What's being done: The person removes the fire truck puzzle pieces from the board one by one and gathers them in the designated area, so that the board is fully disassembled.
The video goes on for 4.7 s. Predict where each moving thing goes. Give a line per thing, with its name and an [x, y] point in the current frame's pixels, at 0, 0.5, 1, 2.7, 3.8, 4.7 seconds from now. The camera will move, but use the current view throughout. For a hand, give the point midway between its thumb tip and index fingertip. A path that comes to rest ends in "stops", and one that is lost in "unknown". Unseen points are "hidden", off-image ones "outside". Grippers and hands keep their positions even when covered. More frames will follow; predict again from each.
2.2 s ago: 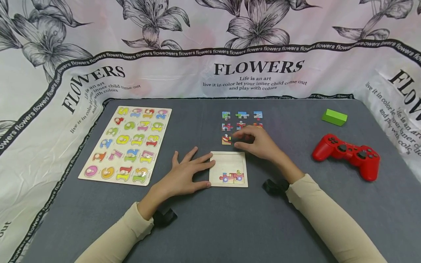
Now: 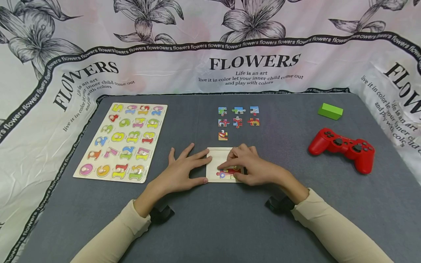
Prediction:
red fire truck puzzle edge piece with wheel: [224, 173] [224, 173] [224, 174] [224, 173] [236, 151] [238, 138]
right hand: [229, 171] [229, 171] [230, 171] [227, 173] [239, 151] [241, 138]

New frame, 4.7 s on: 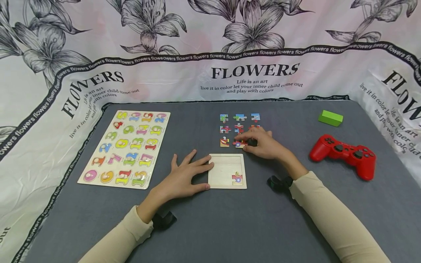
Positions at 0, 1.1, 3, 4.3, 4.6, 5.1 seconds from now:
right hand: [242, 144] [242, 144] [247, 141] [238, 178] [238, 180] [238, 182]

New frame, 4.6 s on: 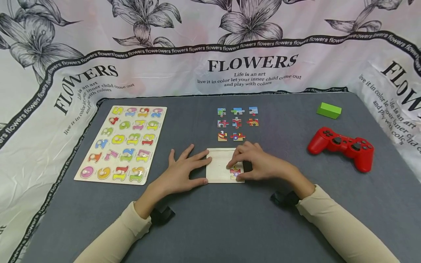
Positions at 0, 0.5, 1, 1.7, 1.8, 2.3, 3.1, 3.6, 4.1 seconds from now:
fire truck puzzle corner piece with wheel: [236, 172] [235, 172] [236, 173] [235, 173] [235, 173] [235, 173] [237, 164] [239, 160] [247, 148]
right hand: [236, 175] [236, 177] [237, 177] [237, 177] [237, 177] [237, 177] [238, 166] [241, 160] [249, 149]

